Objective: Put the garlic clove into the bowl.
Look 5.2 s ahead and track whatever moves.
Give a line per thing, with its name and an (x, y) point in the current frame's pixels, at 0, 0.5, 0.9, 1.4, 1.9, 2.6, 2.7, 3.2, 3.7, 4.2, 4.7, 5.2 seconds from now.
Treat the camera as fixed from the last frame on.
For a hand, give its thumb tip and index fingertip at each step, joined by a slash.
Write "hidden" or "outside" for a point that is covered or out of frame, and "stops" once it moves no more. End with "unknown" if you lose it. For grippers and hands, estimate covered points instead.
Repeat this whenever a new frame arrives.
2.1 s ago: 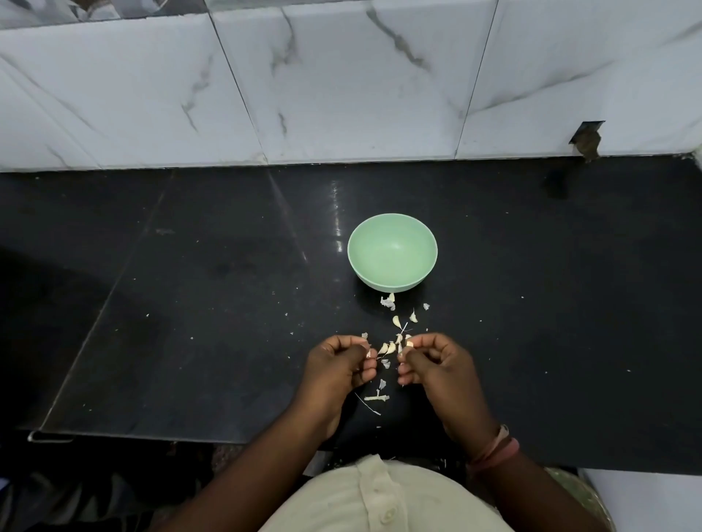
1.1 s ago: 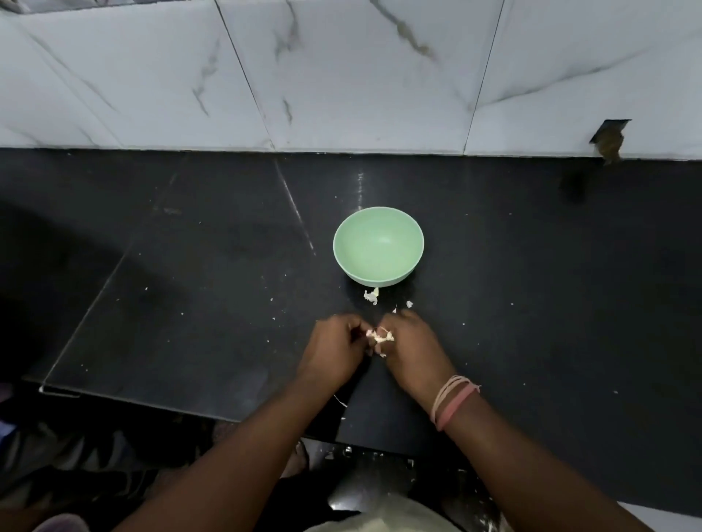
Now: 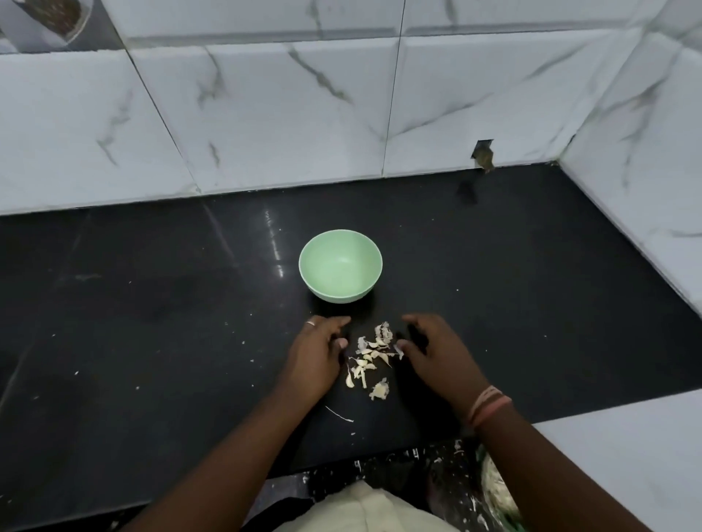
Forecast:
pile of garlic cloves and skins: (371, 355) (381, 349) (396, 328) stops
small garlic clove: hidden hidden hidden hidden hidden hidden (369, 336) (370, 356) (374, 356) (378, 347) (362, 347) (365, 352)
left hand: (344, 345)/(347, 315) (377, 363)/(377, 350) (360, 339)/(370, 339) (360, 406)/(337, 365) (381, 375)/(372, 358) (369, 352)/(372, 345) (363, 346)/(365, 335) (365, 356)/(368, 352) (367, 360)/(370, 354) (374, 355)/(378, 352) (356, 357)/(361, 354) (357, 355)/(364, 352)
right hand: (399, 345)/(403, 317) (388, 357)/(383, 351) (423, 326)/(410, 311) (366, 392)/(364, 378) (403, 352)/(397, 350) (404, 361)/(396, 347) (402, 362)/(394, 347) (376, 358)/(374, 352) (377, 359)/(373, 348) (382, 353)/(381, 342) (368, 355)/(366, 344) (367, 360)/(363, 356)

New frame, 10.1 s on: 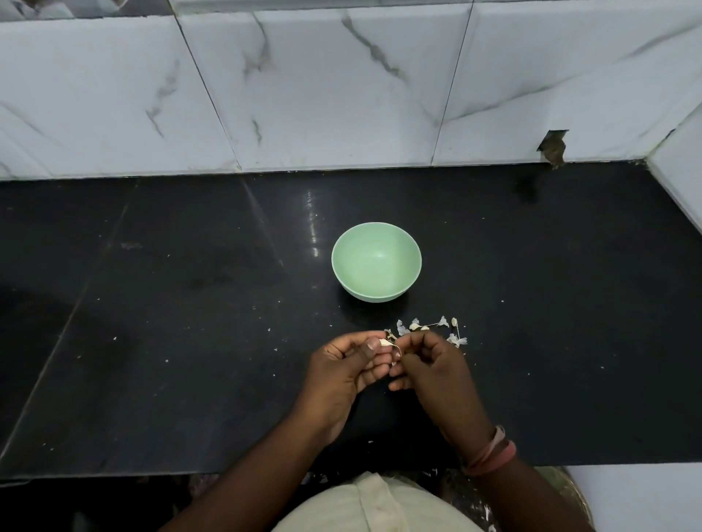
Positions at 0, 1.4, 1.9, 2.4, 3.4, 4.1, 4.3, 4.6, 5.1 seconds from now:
small garlic clove: (385, 342) (387, 361) (382, 343) (376, 343) (375, 357) (373, 360) (374, 359) (374, 361) (374, 355)
left hand: (377, 344)/(384, 337) (380, 358)/(390, 358) (375, 340)/(381, 342) (368, 340)/(373, 338) (367, 354)/(373, 353) (368, 360)/(372, 353) (370, 362)/(371, 351) (369, 363)/(371, 350) (369, 357)/(369, 343)
right hand: (404, 358)/(396, 351) (390, 370)/(389, 366) (398, 345)/(390, 347) (390, 350)/(395, 353) (385, 362)/(376, 361) (383, 367)/(371, 370) (383, 363)/(376, 369) (382, 361)/(378, 370) (377, 354)/(375, 360)

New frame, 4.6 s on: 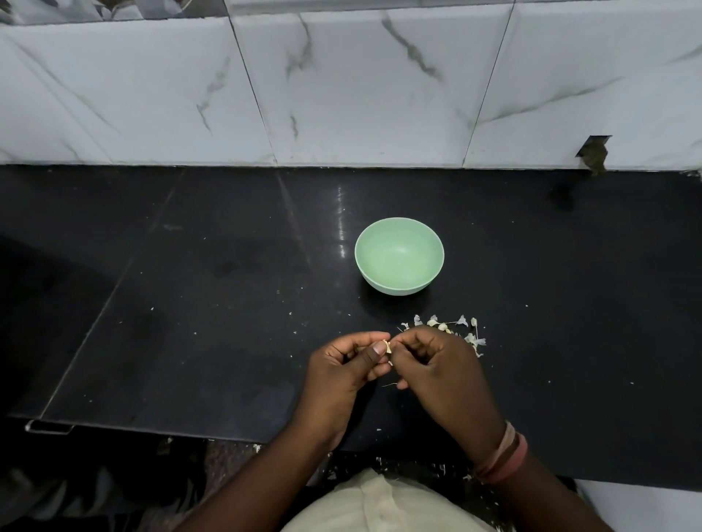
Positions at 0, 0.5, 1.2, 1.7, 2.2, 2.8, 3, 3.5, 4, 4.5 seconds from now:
small garlic clove: (387, 347) (388, 341) (387, 334) (382, 332) (375, 336) (380, 342) (379, 338) (380, 335) stops
left hand: (382, 347)/(386, 336) (383, 342)/(384, 329) (383, 337)/(384, 323) (382, 338)/(384, 322) (380, 340)/(375, 320) (374, 346)/(371, 329) (374, 344)/(370, 328) (374, 341)/(378, 329) (368, 331)/(377, 325) (370, 329)/(374, 325)
right hand: (395, 347)/(390, 355) (391, 341)/(389, 346) (392, 332)/(389, 338) (401, 321)/(399, 328) (382, 334)/(378, 327) (388, 342)/(378, 342) (388, 335)/(381, 338) (391, 335)/(381, 331) (389, 335)/(379, 329) (385, 332)/(379, 331)

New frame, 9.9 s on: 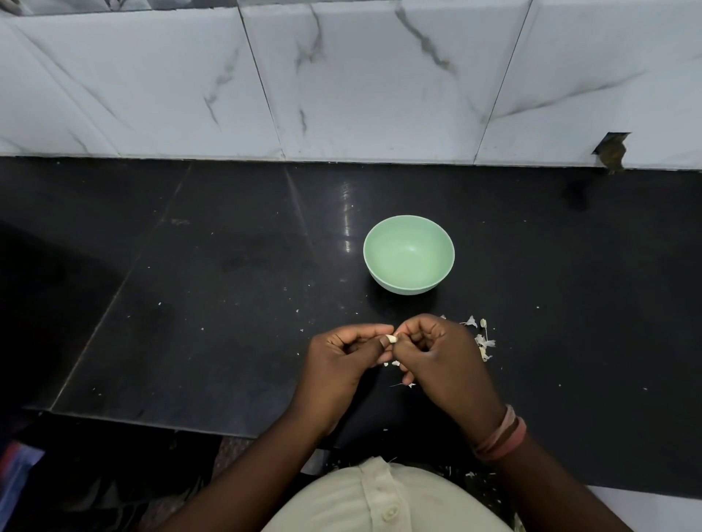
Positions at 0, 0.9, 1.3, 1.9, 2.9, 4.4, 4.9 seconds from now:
small garlic clove: (392, 339) (385, 336) (386, 336) (379, 336) (380, 337) (361, 347) (367, 342)
left hand: (386, 341)/(389, 328) (383, 337)/(385, 324) (383, 337)/(384, 321) (377, 340)/(380, 320) (378, 341)/(377, 329) (362, 347)/(371, 325) (365, 336)/(374, 317)
right hand: (398, 342)/(396, 348) (395, 339)/(391, 345) (393, 337)/(393, 341) (397, 332)/(404, 332) (387, 343)/(389, 347) (397, 351)/(399, 345) (373, 353)/(370, 330)

